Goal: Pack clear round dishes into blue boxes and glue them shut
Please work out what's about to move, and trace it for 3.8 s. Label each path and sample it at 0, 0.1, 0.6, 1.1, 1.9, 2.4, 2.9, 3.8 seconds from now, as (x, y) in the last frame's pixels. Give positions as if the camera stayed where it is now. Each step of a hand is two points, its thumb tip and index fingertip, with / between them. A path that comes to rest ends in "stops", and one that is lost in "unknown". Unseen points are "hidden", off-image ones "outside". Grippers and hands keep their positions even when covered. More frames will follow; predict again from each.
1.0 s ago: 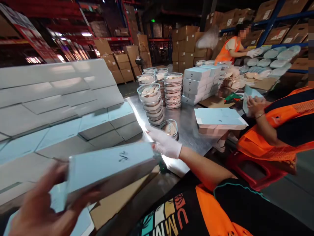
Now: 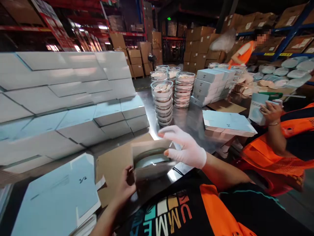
green hot glue gun: (170, 155) (170, 155) (160, 148) (157, 145) (159, 138) (161, 132) (162, 153) (162, 153)
light blue box: hidden (144, 158) (139, 167) (122, 164) (130, 159) (129, 163) (133, 164) (128, 166)
clear round dish: (154, 144) (145, 150) hidden hidden hidden hidden hidden hidden
right hand: (166, 150)/(160, 137) (169, 152)/(165, 129) (153, 154)/(150, 144) (161, 156)/(162, 154) unknown

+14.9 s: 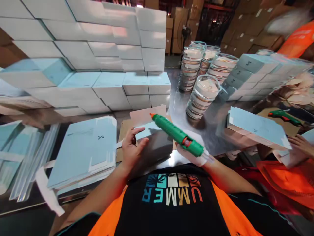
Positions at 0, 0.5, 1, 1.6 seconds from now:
light blue box: (150, 138) (156, 134) (154, 135) (152, 138)

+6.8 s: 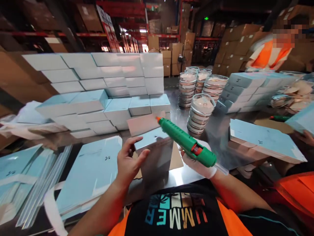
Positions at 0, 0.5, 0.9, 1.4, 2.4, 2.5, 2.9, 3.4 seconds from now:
green hot glue gun: hidden (188, 130) (179, 145) (183, 145) stops
light blue box: (153, 151) (155, 150) (154, 154) (161, 157) (146, 131) (144, 127) (156, 133) (160, 150)
clear round dish: (203, 104) (203, 104) (203, 104) (203, 104) (202, 103) (204, 101) (197, 102) (160, 141)

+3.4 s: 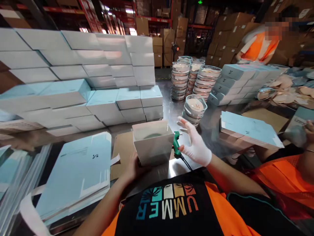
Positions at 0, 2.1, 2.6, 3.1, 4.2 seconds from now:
green hot glue gun: (176, 143) hidden (172, 139) (179, 134) (179, 134)
light blue box: (154, 144) (149, 145) (145, 145) (148, 150) (158, 139)
left hand: (150, 165)/(144, 152) (147, 148)/(141, 141) (137, 145)/(132, 138) (138, 153)/(136, 144) (139, 152)/(135, 144)

